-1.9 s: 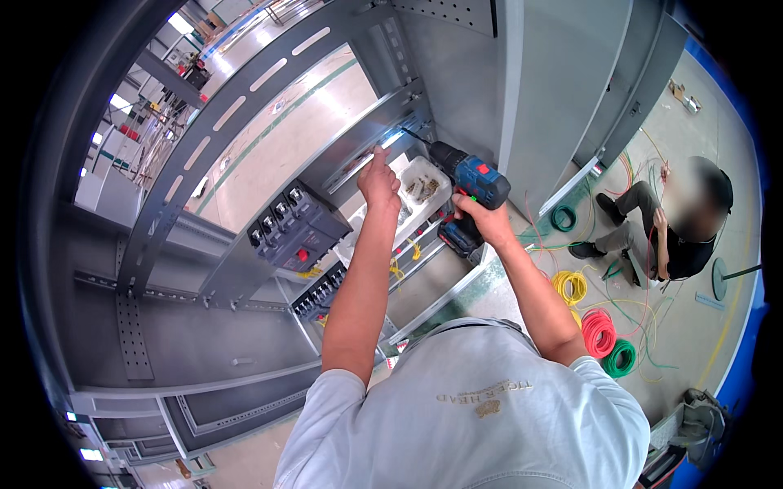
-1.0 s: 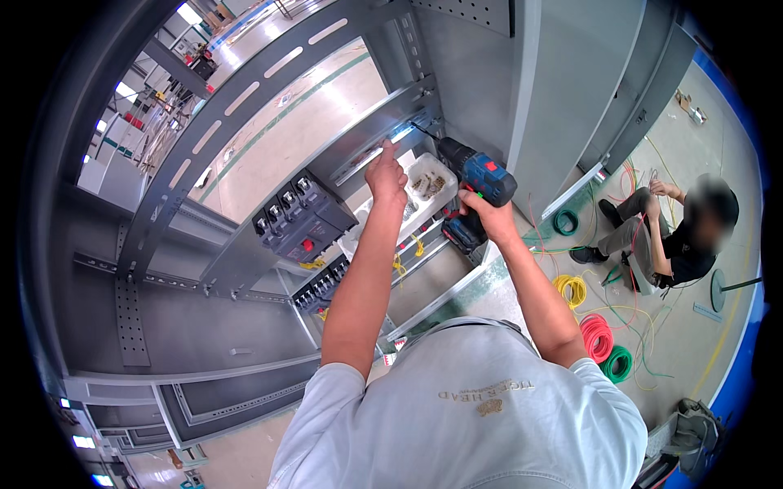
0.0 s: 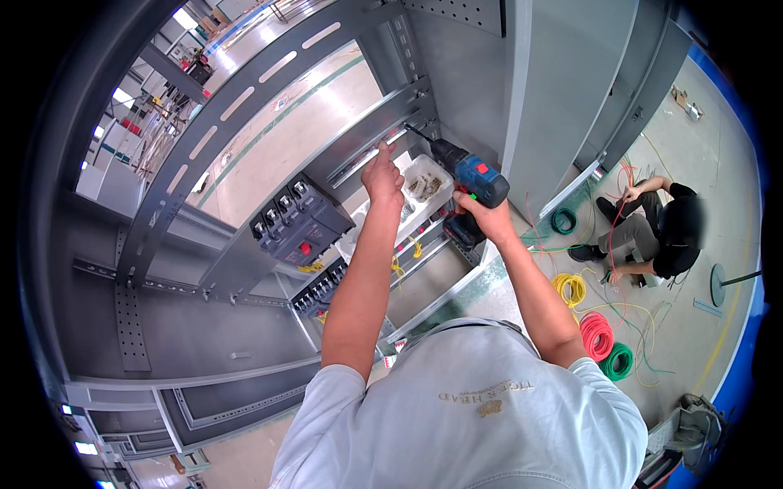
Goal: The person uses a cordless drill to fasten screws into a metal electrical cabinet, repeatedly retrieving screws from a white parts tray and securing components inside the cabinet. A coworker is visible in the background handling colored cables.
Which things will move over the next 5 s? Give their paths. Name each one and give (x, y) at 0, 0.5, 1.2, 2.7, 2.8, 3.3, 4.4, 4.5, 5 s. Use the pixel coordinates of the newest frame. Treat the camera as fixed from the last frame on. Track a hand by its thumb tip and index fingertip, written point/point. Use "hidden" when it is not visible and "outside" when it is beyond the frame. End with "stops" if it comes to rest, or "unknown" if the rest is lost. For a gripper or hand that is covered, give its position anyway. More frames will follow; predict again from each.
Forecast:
blue cordless drill: (472, 174) (473, 173) (469, 170) (497, 286) (495, 286) (493, 289) (432, 252) (422, 246) (413, 235)
left hand: (384, 141)/(396, 146) (383, 142)/(396, 147) (383, 143)/(396, 146) (386, 257)/(395, 254) (384, 255)/(393, 253) (386, 253)/(395, 257) (357, 195)/(373, 185) (357, 191)/(371, 178) (356, 187)/(367, 171)
right hand: (455, 196)/(459, 187) (456, 195)/(460, 186) (458, 195)/(462, 188) (488, 311)/(485, 297) (487, 310)/(483, 296) (486, 315)/(481, 302) (431, 271)/(434, 252) (424, 264)/(425, 244) (418, 245)/(415, 230)

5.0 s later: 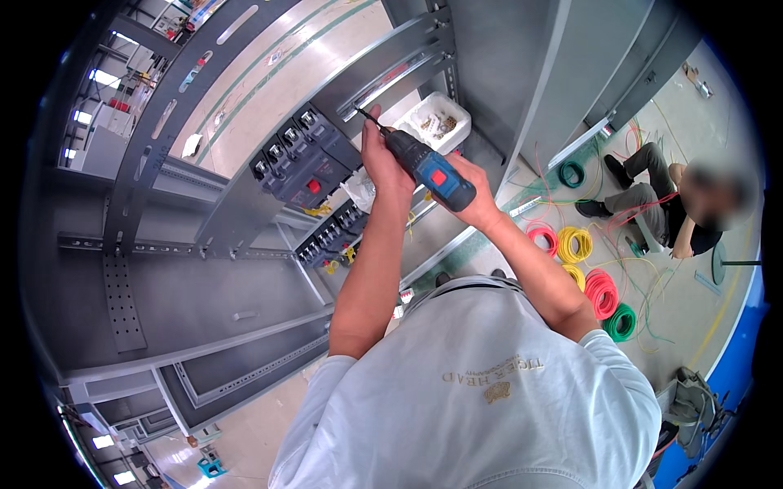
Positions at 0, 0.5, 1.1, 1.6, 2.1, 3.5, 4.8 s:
blue cordless drill: (432, 171) (432, 170) (435, 168) (436, 168) (433, 167) (427, 164) (515, 190)
left hand: (367, 122)/(378, 105) (365, 120)/(377, 103) (359, 114)/(368, 108) (359, 114)/(368, 108) (357, 114)/(369, 108) (405, 183)/(409, 178) (398, 147)/(408, 146)
right hand: (437, 183)/(434, 166) (434, 187)/(435, 165) (433, 187)/(433, 164) (430, 187)/(431, 167) (429, 191)/(432, 166) (424, 186)/(427, 165) (509, 219)/(504, 204)

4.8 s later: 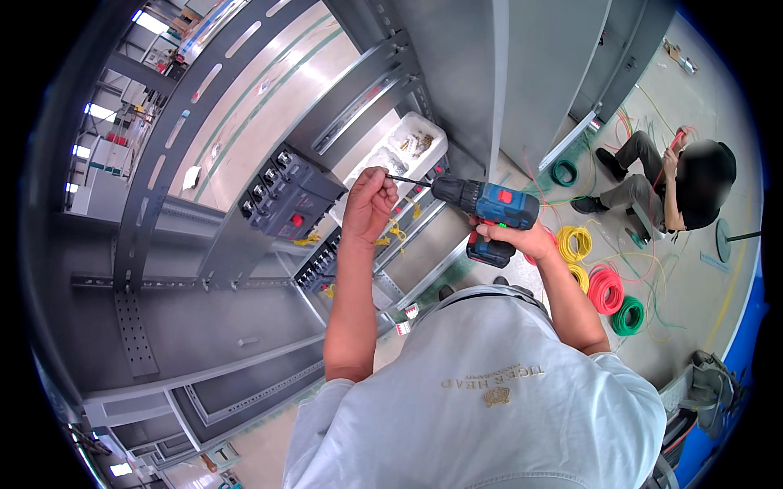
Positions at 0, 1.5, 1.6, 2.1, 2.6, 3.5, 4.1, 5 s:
blue cordless drill: (489, 203) (437, 160) (436, 160) (435, 159) (430, 159) (473, 207) (496, 232) (488, 221)
left hand: (374, 173)/(384, 171) (359, 111)/(371, 107) (358, 112)/(371, 107) (359, 113)/(371, 108) (377, 149)/(388, 145) (313, 237)/(303, 215) unknown
right hand: (485, 232)/(480, 217) (430, 184)/(435, 167) (431, 180)/(436, 166) (430, 185)/(433, 162) (428, 181)/(431, 162) (470, 229)/(476, 217) (497, 252)/(497, 245) (482, 242)/(483, 237)

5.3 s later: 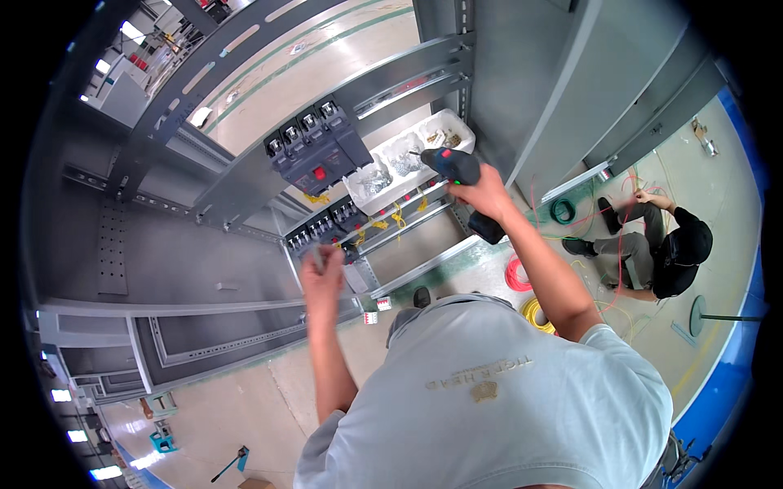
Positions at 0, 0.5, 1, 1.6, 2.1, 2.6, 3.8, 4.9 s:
blue cordless drill: (455, 169) (446, 162) (475, 197) (457, 254) (469, 272) (483, 295) (425, 316) (424, 300)
short slotted metal DIN rail: (325, 259) (348, 244) (395, 223) (377, 245) (372, 276) (383, 309) (340, 295) (344, 292)
left hand: (336, 253)/(333, 252) (364, 239)/(365, 244) (384, 187)/(397, 186) (375, 217)/(381, 213) (365, 248)/(367, 241) (372, 282)/(376, 274) (333, 270)/(339, 266) (330, 268)/(340, 266)
right hand: (450, 188)/(458, 187) (439, 181)/(447, 179) (462, 222)/(465, 213) (445, 279)/(446, 265) (462, 299)/(461, 281) (478, 322)/(474, 305) (415, 340)/(416, 320) (415, 326)/(417, 310)

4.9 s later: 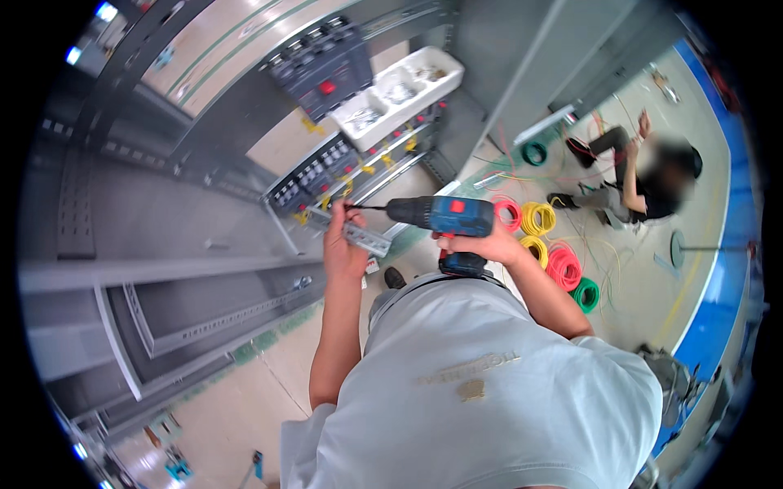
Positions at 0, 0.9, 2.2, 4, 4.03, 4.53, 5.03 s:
blue cordless drill: (447, 216) (453, 212) (406, 180) (347, 160) (346, 160) (339, 160) (327, 168)
short slotted metal DIN rail: (350, 232) (378, 271) (239, 139) (243, 133) stops
left hand: (331, 208)/(341, 204) (344, 249)/(377, 260) (233, 150)/(250, 149) (232, 142)/(247, 138) stops
right hand: (443, 246)/(440, 231) (447, 239)/(446, 228) (397, 210)/(392, 195) (338, 189)/(338, 174) (337, 189)/(338, 175) (327, 187)/(333, 173) (325, 189)/(325, 170)

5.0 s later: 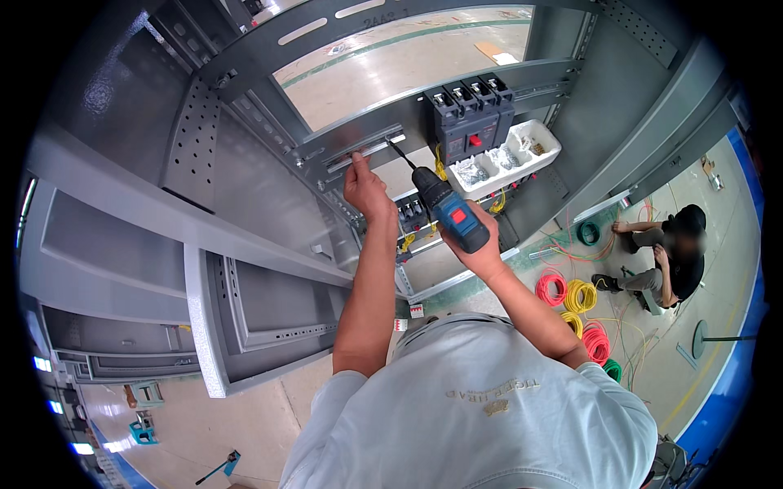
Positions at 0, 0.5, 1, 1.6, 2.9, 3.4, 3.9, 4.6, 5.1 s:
blue cordless drill: (451, 211) (440, 219) (437, 215) (435, 214) (438, 210) (437, 212) (440, 211) (472, 246) (496, 275)
right hand: (443, 230)/(449, 213) (438, 235)/(445, 216) (438, 228)/(445, 214) (436, 227)/(441, 207) (428, 227)/(443, 187) (425, 224)/(443, 186) (434, 228)/(440, 202) (462, 261)/(468, 242) (485, 296)/(489, 286)

